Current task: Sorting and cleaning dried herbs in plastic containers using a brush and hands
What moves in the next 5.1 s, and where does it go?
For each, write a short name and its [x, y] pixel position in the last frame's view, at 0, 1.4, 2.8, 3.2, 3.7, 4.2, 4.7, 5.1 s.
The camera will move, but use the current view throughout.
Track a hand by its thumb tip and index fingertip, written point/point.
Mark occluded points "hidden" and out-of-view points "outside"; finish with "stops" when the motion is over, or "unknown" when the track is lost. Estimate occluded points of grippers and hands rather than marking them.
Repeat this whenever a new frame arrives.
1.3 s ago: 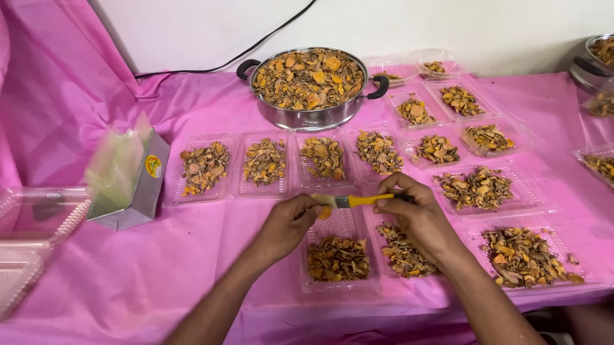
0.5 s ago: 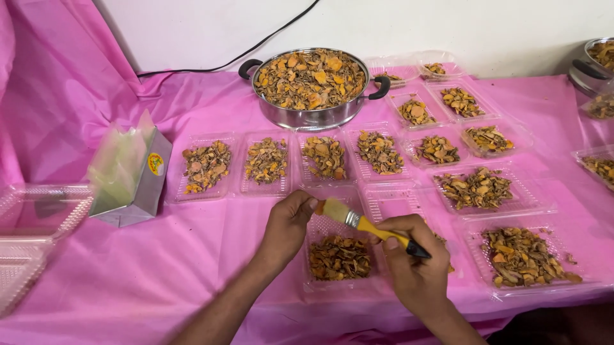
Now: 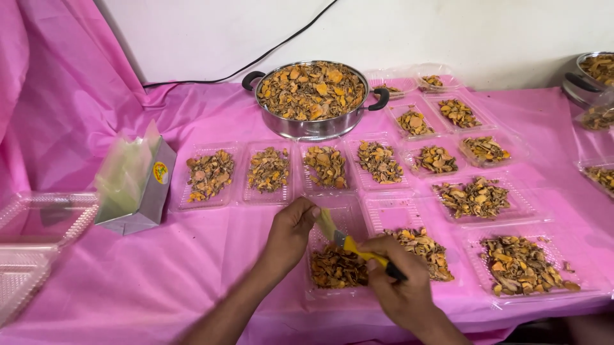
yellow-handled brush: [357, 249] [347, 215] [370, 257] [399, 249] [410, 224] [372, 211] [379, 217] [368, 223]
round orange dried herb slice: hidden [335, 224] hidden hidden [326, 214] stops
left hand: [317, 208]/[319, 222] [323, 232]/[338, 223] [319, 227]/[326, 233] [307, 234]/[318, 233] [342, 244]/[325, 254] [333, 249]/[323, 262] [346, 246]/[351, 251] [342, 257]/[339, 265]
right hand: [372, 260]/[361, 254] [347, 231]/[339, 225] [378, 273]/[364, 254] [407, 262]/[395, 245] [412, 253]/[389, 239] [365, 248]/[366, 255] [365, 250]/[360, 244] [362, 240]/[351, 232]

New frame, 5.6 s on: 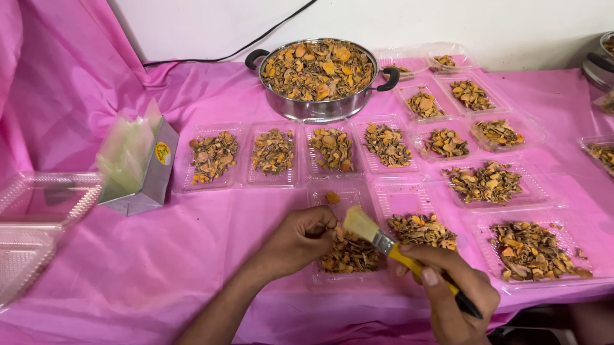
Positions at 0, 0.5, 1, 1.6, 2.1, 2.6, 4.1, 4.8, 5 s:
yellow-handled brush: [408, 260] [399, 277] [392, 279] [373, 226] [373, 233] [398, 271] [382, 220] [367, 228] [376, 223]
small tan dried herb piece: [339, 230] [338, 231] [339, 232] [348, 235] [356, 237] [343, 231] [342, 191] stops
left hand: [331, 239]/[330, 243] [330, 242]/[334, 243] [333, 238]/[331, 243] [355, 252]/[363, 246] [352, 250]/[345, 258] [340, 239]/[338, 242] [337, 237]/[328, 253] [346, 247]/[344, 257] [335, 243]/[338, 251]
right hand: [426, 270]/[408, 250] [417, 283]/[399, 272] [408, 283]/[390, 275] [359, 240]/[360, 234] [360, 241]/[358, 236] [422, 282]/[394, 271] [371, 251]/[362, 241] [361, 260]/[355, 258] [365, 248]/[364, 247]

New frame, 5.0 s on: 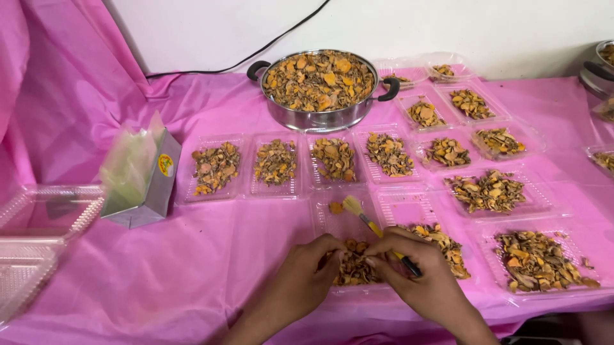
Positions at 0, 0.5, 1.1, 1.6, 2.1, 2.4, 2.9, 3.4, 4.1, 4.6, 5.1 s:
yellow-handled brush: [380, 235] [377, 245] [408, 279] [399, 273] [388, 282] [396, 243] [377, 235] [377, 241] [392, 294] [417, 285] [427, 271]
orange dried herb slice: hidden [358, 257] [343, 232] [342, 232] [345, 237] [346, 240] [352, 244] [358, 248] [334, 240] [343, 241] [344, 205]
left hand: [339, 254]/[342, 263] [353, 255]/[353, 257] [341, 231]/[334, 245] [334, 238]/[330, 248] [336, 245]/[338, 250] [341, 242]/[336, 254] [340, 248]/[342, 249] [352, 272]/[346, 267] [336, 258]/[332, 257] [338, 259]/[329, 262] [323, 228]/[325, 232]
right hand: [370, 260]/[368, 259] [362, 279]/[366, 267] [434, 285]/[410, 274] [415, 281]/[397, 273] [386, 333]/[392, 284] [397, 265]/[392, 244] [370, 253]/[363, 247] [373, 251]/[362, 239] [392, 304]/[379, 281] [423, 287]/[418, 274] [434, 283]/[423, 262]

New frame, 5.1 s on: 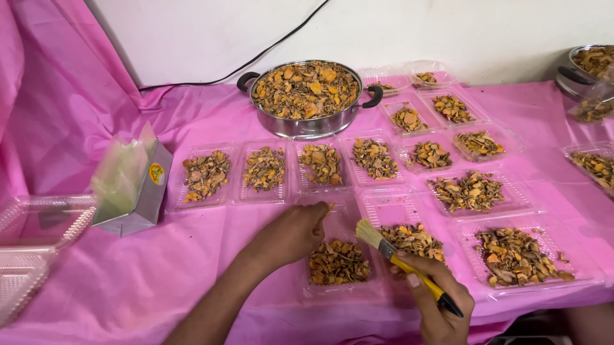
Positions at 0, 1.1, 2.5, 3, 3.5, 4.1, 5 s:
yellow-handled brush: [407, 266] [406, 265] [381, 249] [379, 260] [400, 250] [358, 227] [365, 242]
orange dried herb slice: [330, 206] hidden [335, 224] stops
left hand: [310, 229]/[312, 233] [323, 243]/[321, 246] [323, 250]/[319, 255] [324, 249]/[321, 255] [325, 242]/[323, 250] [336, 240]/[338, 248] [338, 240]/[343, 244]
right hand: [413, 277]/[403, 257] [411, 274]/[402, 258] [386, 260]/[371, 247] [379, 273]/[366, 259] [397, 260]/[385, 243] [346, 240]/[342, 233] [345, 240]/[341, 248]

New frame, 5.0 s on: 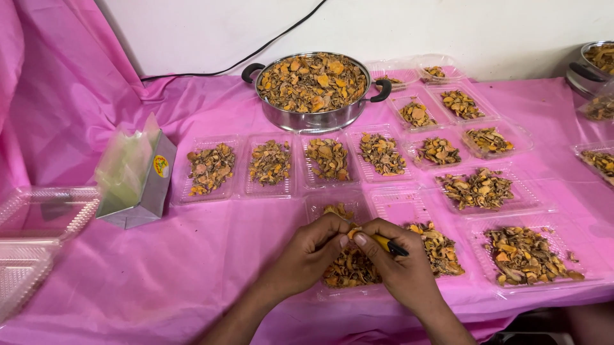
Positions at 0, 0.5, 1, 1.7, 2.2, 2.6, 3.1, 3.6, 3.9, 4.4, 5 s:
yellow-handled brush: [376, 240] [409, 265] [411, 276] [408, 283] [397, 294] [382, 228] [387, 228] [390, 235] [389, 237] [388, 272] [377, 270]
small orange dried herb slice: [352, 233] [346, 236] [346, 238] [346, 235] [346, 235] [353, 241] [366, 232] [360, 240] [361, 243] hidden hidden
left hand: [348, 237]/[353, 241] [339, 244]/[334, 249] [340, 245]/[344, 247] [341, 242]/[344, 248] [338, 242]/[339, 250] [346, 248]/[345, 255] [343, 242]/[341, 250] [359, 245]/[359, 249] [352, 259]/[347, 259] [337, 237]/[335, 242] [331, 237]/[343, 235]
right hand: [355, 238]/[351, 245] [427, 274]/[410, 255] [419, 279]/[401, 272] [417, 281]/[405, 275] [404, 290]/[389, 292] [362, 251]/[357, 232] [371, 237]/[369, 234] [366, 231]/[367, 247] [363, 232]/[371, 253] [396, 281]/[381, 264] [383, 275]/[370, 262]

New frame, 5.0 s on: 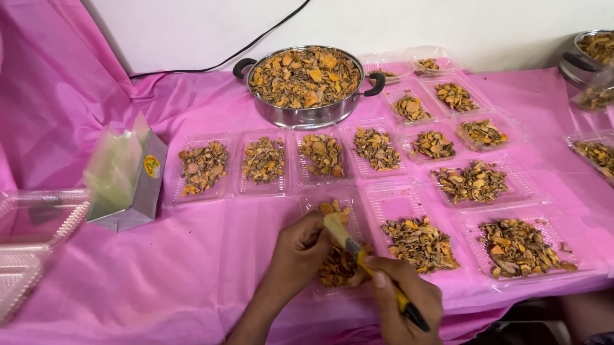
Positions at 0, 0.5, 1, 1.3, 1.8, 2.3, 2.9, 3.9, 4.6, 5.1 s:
yellow-handled brush: [372, 268] [395, 263] [360, 200] [358, 187] [372, 227] [380, 228] [363, 231] [386, 263] [406, 256] [401, 254]
small orange dried herb slice: hidden [330, 223] [338, 210] [341, 210] hidden hidden hidden hidden hidden hidden
left hand: [326, 234]/[338, 232] [323, 236]/[324, 241] [331, 223]/[335, 227] [323, 206]/[314, 221] [325, 246]/[343, 253] [352, 239]/[341, 249] [341, 245]/[337, 254] [324, 226]/[330, 230] [305, 240]/[322, 241] [337, 225]/[345, 231]
right hand: [378, 274]/[365, 261] [404, 262]/[384, 262] [346, 217]/[343, 216] [350, 200]/[342, 204] [363, 252]/[353, 248] [364, 248]/[362, 248] [347, 240]/[347, 242] [384, 276]/[380, 251] [406, 263]/[399, 243] [403, 261]/[399, 242]

